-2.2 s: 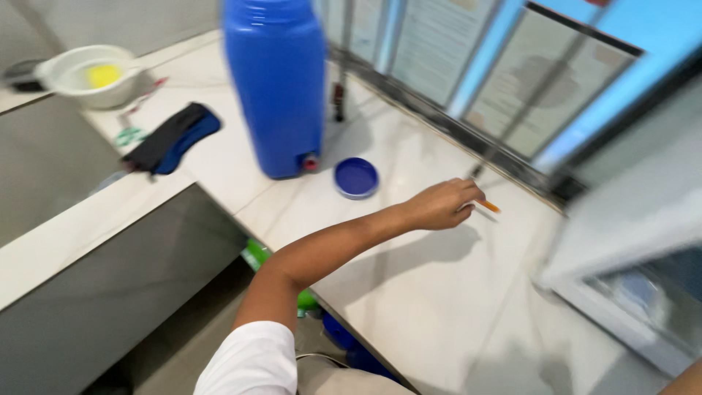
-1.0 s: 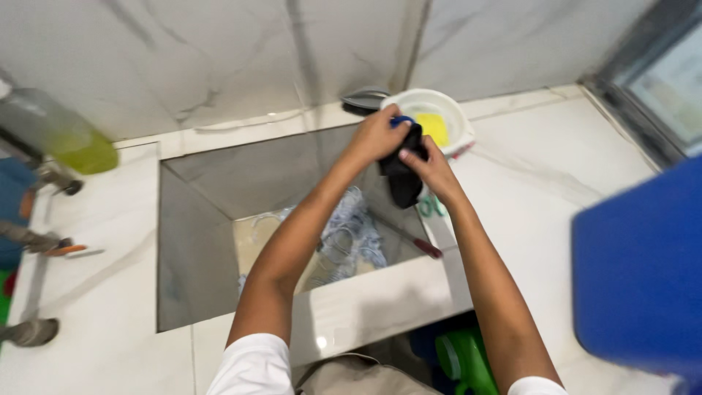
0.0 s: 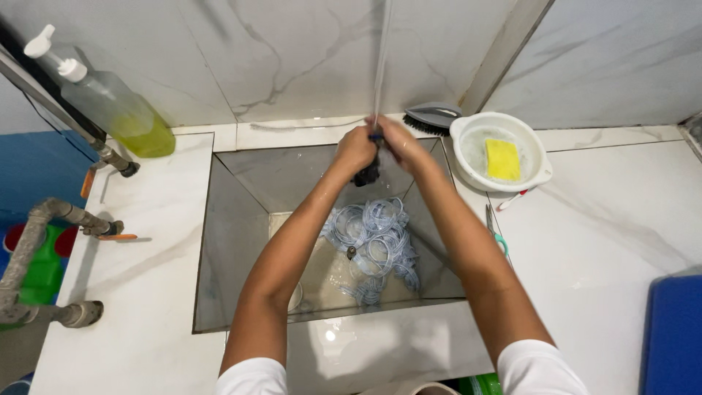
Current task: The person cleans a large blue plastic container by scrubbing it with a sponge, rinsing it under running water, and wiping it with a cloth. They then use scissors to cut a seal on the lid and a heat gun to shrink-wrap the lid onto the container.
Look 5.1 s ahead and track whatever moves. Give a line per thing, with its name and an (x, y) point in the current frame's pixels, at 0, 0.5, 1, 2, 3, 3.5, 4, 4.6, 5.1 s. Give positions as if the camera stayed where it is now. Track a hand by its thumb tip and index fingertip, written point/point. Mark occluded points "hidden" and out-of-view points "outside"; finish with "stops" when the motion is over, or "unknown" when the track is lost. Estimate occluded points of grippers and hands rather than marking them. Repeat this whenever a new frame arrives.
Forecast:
blue and black cloth: (370, 162) (412, 174) (406, 188) (612, 266) outside (694, 319) outside outside outside
left hand: (374, 139)/(378, 134) (382, 145)/(389, 149) (395, 173)/(413, 178) (515, 203)/(545, 194) (583, 238)/(580, 239) (577, 276)/(585, 278) (622, 310)/(630, 316) (657, 337)/(665, 342) outside
right hand: (373, 108)/(360, 119) (435, 156)/(411, 142) (387, 181)/(392, 186) (664, 239)/(650, 245) outside (637, 310)/(665, 296) outside outside outside

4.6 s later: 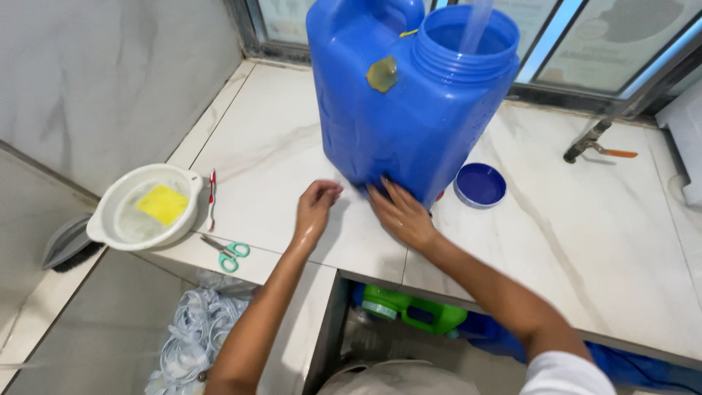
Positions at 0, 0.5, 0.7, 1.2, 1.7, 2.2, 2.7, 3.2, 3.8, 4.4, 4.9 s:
blue and black cloth: (378, 185) (480, 130) (456, 171) (428, 169) outside (393, 105) (429, 180) (427, 214) (415, 243) (309, 92) (431, 265)
left hand: (331, 189)/(338, 186) (361, 155)/(346, 138) (359, 148)/(336, 131) (342, 156)/(318, 138) (340, 171)/(316, 151) (344, 163)/(319, 144) (347, 152)/(323, 136) (419, 229)/(411, 207) (395, 215)/(417, 220) (299, 77)/(303, 60) (423, 246)/(430, 242)
right hand: (379, 202)/(374, 188) (462, 151)/(477, 126) (433, 177)/(450, 154) (424, 127)/(399, 131) (342, 4)/outside (382, 128)/(364, 137) (428, 140)/(407, 147) (442, 204)/(433, 198) (426, 227)/(426, 206) (440, 170)/(478, 141) (450, 245)/(449, 234)

